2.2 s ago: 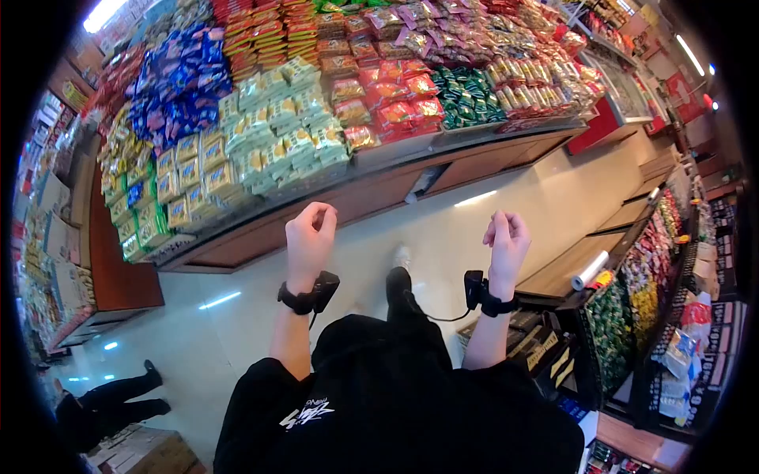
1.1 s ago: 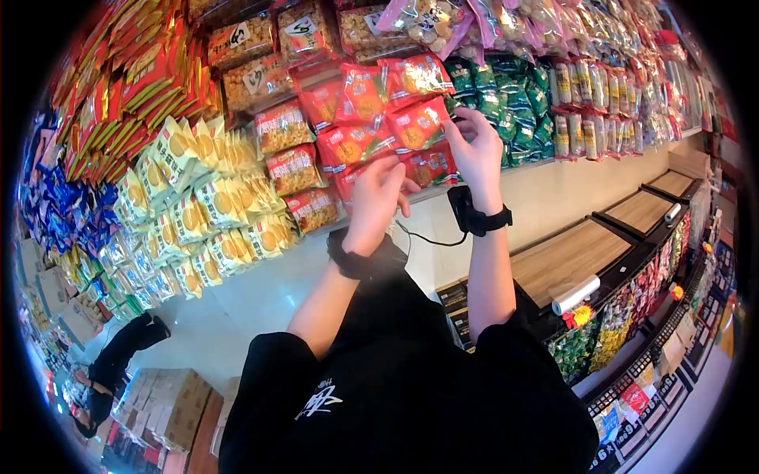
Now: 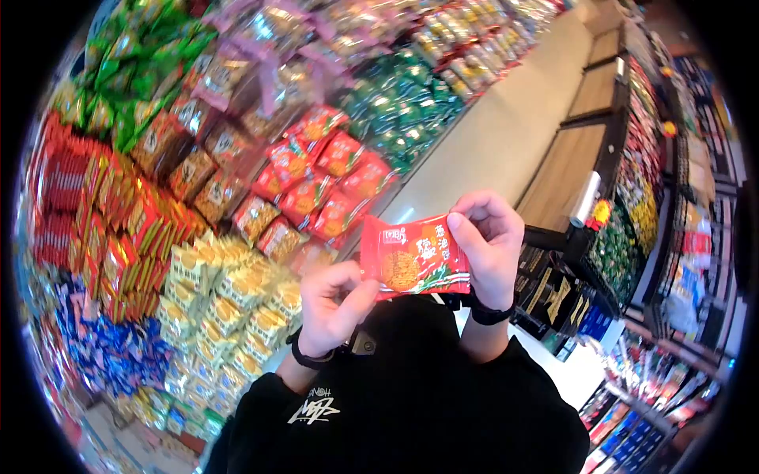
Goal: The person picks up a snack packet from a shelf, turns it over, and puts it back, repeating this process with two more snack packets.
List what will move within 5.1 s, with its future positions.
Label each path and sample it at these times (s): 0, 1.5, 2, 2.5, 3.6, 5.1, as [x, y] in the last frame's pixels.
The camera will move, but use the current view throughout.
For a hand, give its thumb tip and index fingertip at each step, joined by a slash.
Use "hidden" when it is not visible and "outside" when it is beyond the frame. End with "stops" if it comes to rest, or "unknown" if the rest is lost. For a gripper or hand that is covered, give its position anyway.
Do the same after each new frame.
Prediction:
red scallion biscuit packet: [414, 256] outside outside outside outside outside
left hand: [374, 282]/[361, 301] outside outside outside outside outside
right hand: [450, 220]/[457, 208] outside outside outside outside outside

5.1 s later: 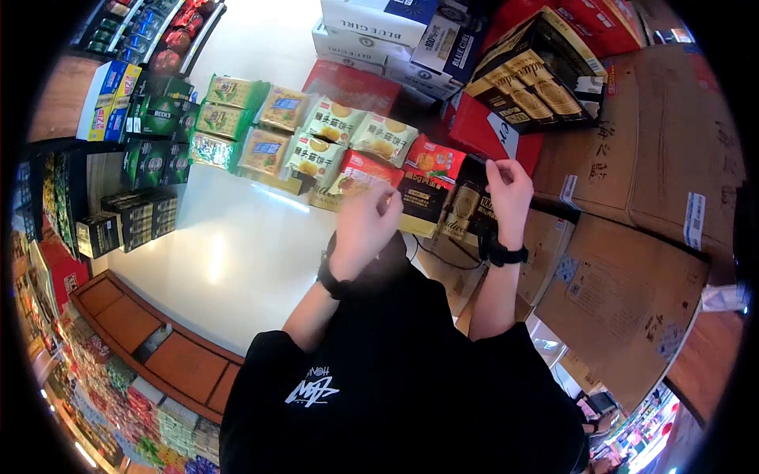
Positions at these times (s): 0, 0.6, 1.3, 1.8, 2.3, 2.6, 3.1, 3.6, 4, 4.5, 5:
left hand: [397, 197]/[393, 195] [204, 270]/[208, 266] [172, 401]/[175, 398] [171, 450]/[173, 449] [157, 437]/[158, 435] [137, 428]/[137, 425] [135, 424]/[136, 422] [130, 420]/[131, 419] [127, 407]/[129, 405] [125, 399]/[130, 397] [125, 400]/[124, 399]
right hand: [490, 163]/[494, 168] [390, 250]/[396, 261] [151, 365]/[159, 367] [121, 406]/[126, 406] [105, 393]/[107, 392] [94, 389]/[95, 387] [97, 395]/[98, 393] [101, 403]/[102, 401] [106, 401]/[106, 399] [119, 397]/[118, 396] [120, 395]/[121, 395]

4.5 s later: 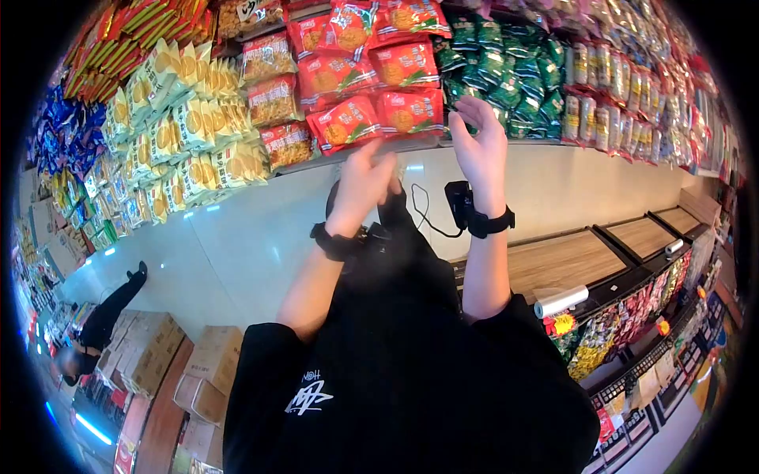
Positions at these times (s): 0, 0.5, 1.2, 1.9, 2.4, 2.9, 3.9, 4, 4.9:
red scallion biscuit packet: [410, 113] [421, 118] [379, 181] [351, 357] [420, 458] outside [297, 469] [293, 468] [239, 448]
left hand: [394, 153]/[382, 139] [396, 141]/[400, 148] [302, 225]/[304, 255] [265, 374]/[257, 379] [392, 468]/[375, 464] outside/[343, 473] [308, 472]/[307, 469] [303, 471]/[303, 469] [246, 451]/[247, 449]
right hand: [453, 112]/[464, 98] [448, 113]/[452, 96] [472, 153]/[473, 138] [433, 388]/[441, 378] outside/[449, 472] outside [289, 472]/[289, 472] [284, 471]/[284, 470] [232, 450]/[230, 449]

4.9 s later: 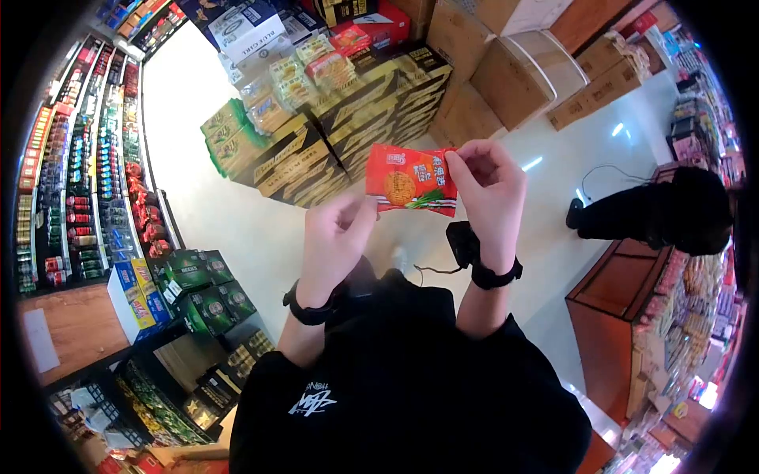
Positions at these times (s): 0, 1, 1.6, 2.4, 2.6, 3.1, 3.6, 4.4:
red scallion biscuit packet: [412, 179] [365, 22] [346, 35] [346, 40] [347, 38] [339, 40] [339, 40] hidden
left hand: [372, 200]/[372, 217] [355, 39]/[353, 45] [343, 41]/[344, 48] [361, 38]/[358, 46] [360, 36]/[358, 44] [350, 39]/[350, 46] [311, 75]/[318, 84] [341, 457]/[345, 448]
right hand: [453, 157]/[460, 155] [383, 11]/[383, 9] [353, 19]/[353, 19] [352, 23]/[354, 22] [353, 21]/[358, 20] [366, 6]/[374, 6] [324, 13]/[338, 11] [245, 396]/[246, 382]

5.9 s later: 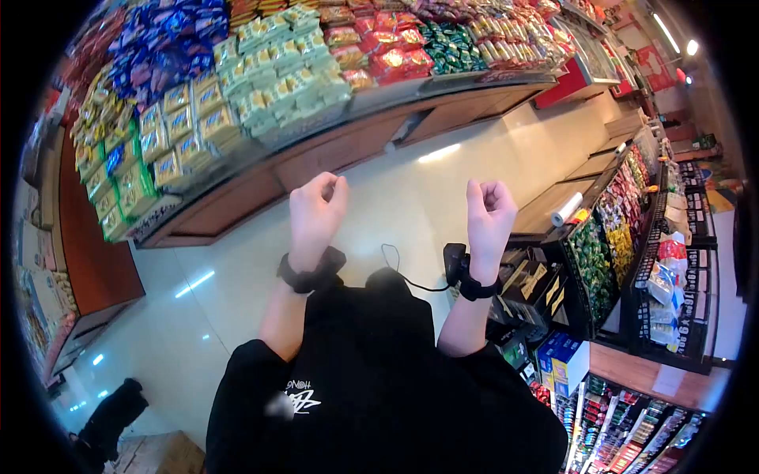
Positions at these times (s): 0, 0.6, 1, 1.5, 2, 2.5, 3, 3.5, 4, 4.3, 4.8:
red scallion biscuit packet: [389, 64] [389, 64] [389, 64] [389, 64] [400, 65] [410, 52] [414, 60] [462, 160] [440, 371] [399, 443] outside
left hand: [343, 180]/[340, 188] [387, 64]/[387, 73] [389, 64]/[386, 70] [389, 75]/[385, 82] [392, 69]/[389, 74] [398, 51]/[398, 54] [394, 51]/[391, 58] [447, 137]/[440, 138] [446, 355]/[440, 353] [408, 435]/[402, 432] outside
right hand: [473, 178]/[477, 199] [454, 59]/[460, 69] [439, 49]/[442, 53] [410, 55]/[412, 52] [411, 54]/[412, 52] [423, 41]/[422, 39] [432, 53]/[433, 50] [484, 168]/[488, 167] [450, 391]/[450, 394] [404, 460]/[404, 461] outside

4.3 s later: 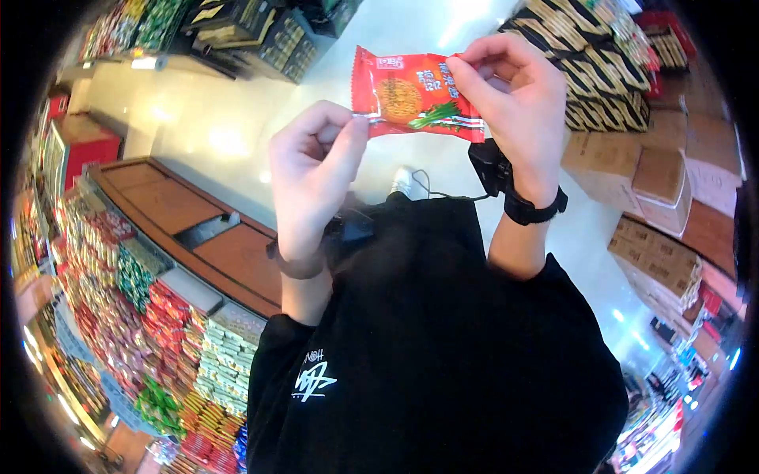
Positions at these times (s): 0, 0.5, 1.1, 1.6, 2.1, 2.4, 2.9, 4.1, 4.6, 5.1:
red scallion biscuit packet: [416, 95] [634, 131] [663, 70] [680, 85] [698, 112] [698, 108] [695, 79] [674, 49] [674, 48] [681, 48]
left hand: [359, 115]/[361, 131] [613, 114]/[607, 119] [650, 53]/[646, 52] [670, 70]/[667, 69] [691, 100]/[688, 100] [691, 97]/[687, 95] [688, 70]/[685, 67] [669, 45]/[668, 45] [672, 48]/[669, 46] [677, 45]/[674, 44]
right hand: [456, 64]/[461, 58] [649, 134]/[654, 137] [672, 83]/[675, 88] [686, 96]/[688, 100] [703, 120]/[704, 122] [703, 117]/[703, 117] [700, 90]/[700, 90] [676, 54]/[676, 53] [675, 53]/[676, 54] [685, 61]/[686, 64]

